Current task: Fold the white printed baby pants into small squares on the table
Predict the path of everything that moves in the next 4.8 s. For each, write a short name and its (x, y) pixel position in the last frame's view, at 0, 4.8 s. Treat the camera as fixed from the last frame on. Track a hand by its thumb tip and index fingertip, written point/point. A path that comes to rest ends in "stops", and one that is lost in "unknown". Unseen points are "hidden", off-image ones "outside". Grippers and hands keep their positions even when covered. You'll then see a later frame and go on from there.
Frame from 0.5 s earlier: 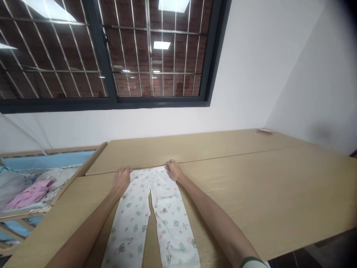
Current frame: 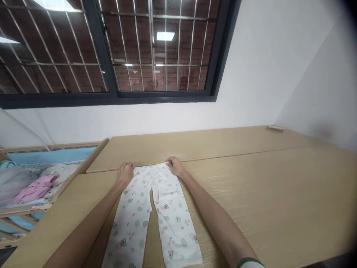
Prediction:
white printed baby pants: (152, 208) (140, 217)
left hand: (133, 166)/(134, 167) (121, 251)/(134, 235)
right hand: (168, 163)/(167, 163) (157, 253)/(147, 251)

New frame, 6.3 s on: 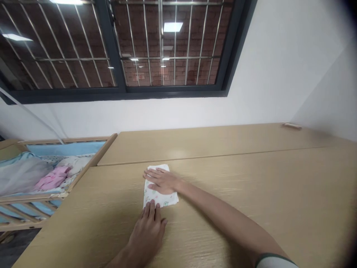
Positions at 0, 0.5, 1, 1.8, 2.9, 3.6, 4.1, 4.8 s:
white printed baby pants: (160, 188) (160, 188) (159, 180) (158, 173) (158, 173) (158, 175) (155, 179) (155, 179)
left hand: (163, 221)/(161, 212) (151, 210)/(156, 208) (148, 190)/(148, 195) (147, 167)/(146, 166) (157, 183)/(153, 169) (151, 181)/(146, 173) (164, 199)/(161, 186) (165, 202)/(162, 186)
right hand: (148, 187)/(143, 176) (155, 174)/(152, 164) (171, 194)/(166, 190) (167, 165)/(168, 160) (164, 180)/(162, 165) (160, 162)/(162, 154) (151, 178)/(145, 170) (158, 171)/(153, 163)

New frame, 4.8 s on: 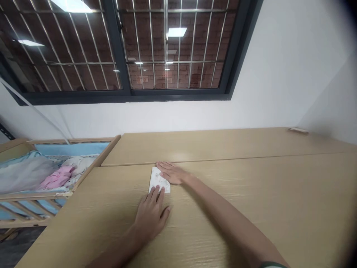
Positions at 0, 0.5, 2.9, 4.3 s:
white printed baby pants: (160, 181) (161, 182) (123, 267) (165, 209)
left hand: (167, 205)/(164, 188) (152, 184)/(148, 189) (83, 196)/(83, 192) (163, 168)/(159, 167)
right hand: (160, 174)/(155, 165) (163, 172)/(165, 168) (163, 191)/(159, 188) (179, 161)/(177, 161)

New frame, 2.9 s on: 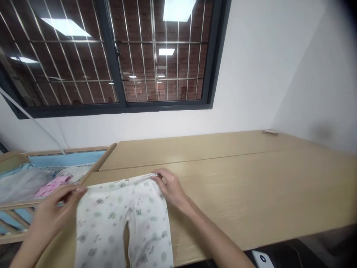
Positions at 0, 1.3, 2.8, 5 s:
white printed baby pants: (126, 222) (158, 201) (144, 208) (146, 202)
left hand: (91, 186)/(89, 186) (155, 166)/(152, 166) unknown
right hand: (154, 177)/(151, 176) (170, 162)/(168, 162) (144, 160)/(145, 155) (146, 179)/(142, 175)

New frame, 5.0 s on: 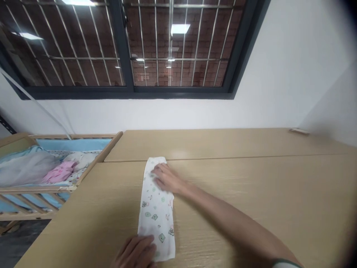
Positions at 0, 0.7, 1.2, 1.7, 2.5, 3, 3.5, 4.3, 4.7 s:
white printed baby pants: (157, 207) (159, 206) (162, 204) (160, 194) (162, 189) (162, 189) (161, 189) (159, 175) (159, 176)

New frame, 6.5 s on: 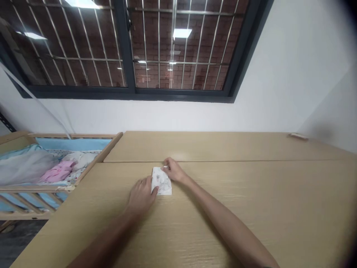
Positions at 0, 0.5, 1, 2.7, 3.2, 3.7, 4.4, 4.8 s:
white printed baby pants: (161, 182) (160, 180) (160, 180) hidden outside (126, 242) (162, 211) (163, 205)
left hand: (156, 186)/(154, 181) (174, 212)/(171, 201) (170, 203)/(168, 190) unknown
right hand: (162, 167)/(164, 162) (156, 196)/(148, 187) (163, 176)/(158, 167) unknown

